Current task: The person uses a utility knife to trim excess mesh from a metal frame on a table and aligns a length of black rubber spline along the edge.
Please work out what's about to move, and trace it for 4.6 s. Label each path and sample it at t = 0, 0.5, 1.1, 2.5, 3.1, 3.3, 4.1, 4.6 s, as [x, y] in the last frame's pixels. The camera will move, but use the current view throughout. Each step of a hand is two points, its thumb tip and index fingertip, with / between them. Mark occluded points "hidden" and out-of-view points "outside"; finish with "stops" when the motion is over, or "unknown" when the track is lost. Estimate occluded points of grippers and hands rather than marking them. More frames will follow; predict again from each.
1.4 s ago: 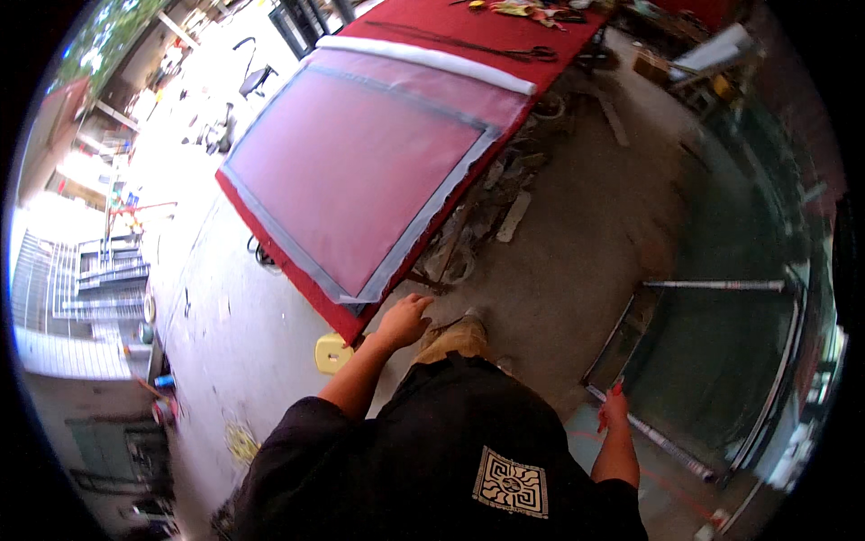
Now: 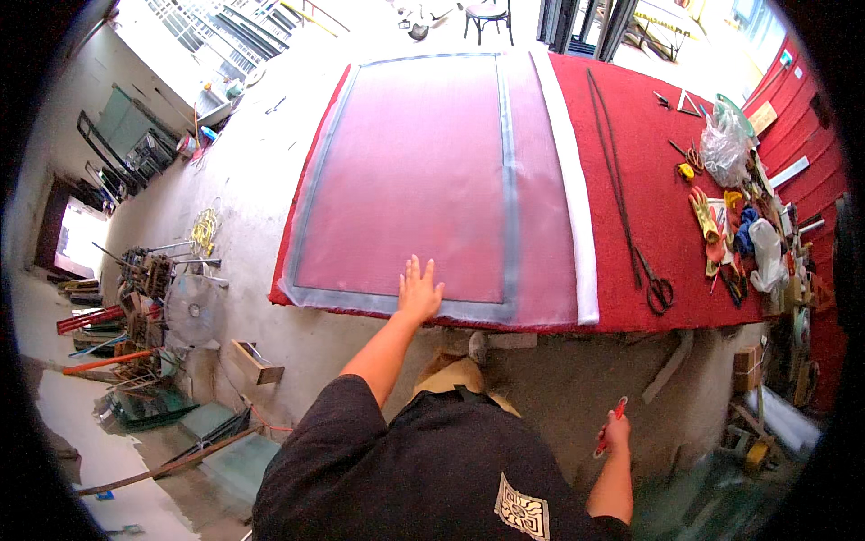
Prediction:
red utility knife: [614, 421] [601, 443] [645, 352] [640, 254] [628, 258] [627, 257] [605, 265] [560, 316]
black rubber spline: [616, 169] [616, 169] [616, 169] [616, 169] [616, 169] [616, 169] [586, 165] [561, 192]
left hand: [443, 283]/[430, 258] [427, 214]/[407, 199] [448, 252]/[431, 232] [529, 320]/[517, 286] [532, 284]/[517, 255] [531, 286]/[518, 256] [527, 288]/[520, 260] [536, 233]/[542, 233]
right hand: [610, 413]/[608, 417] [592, 447]/[596, 452] [638, 358]/[641, 360] [634, 261]/[640, 261] [625, 268]/[633, 267] [624, 268]/[631, 267] [602, 272]/[604, 268] [562, 325]/[561, 315]

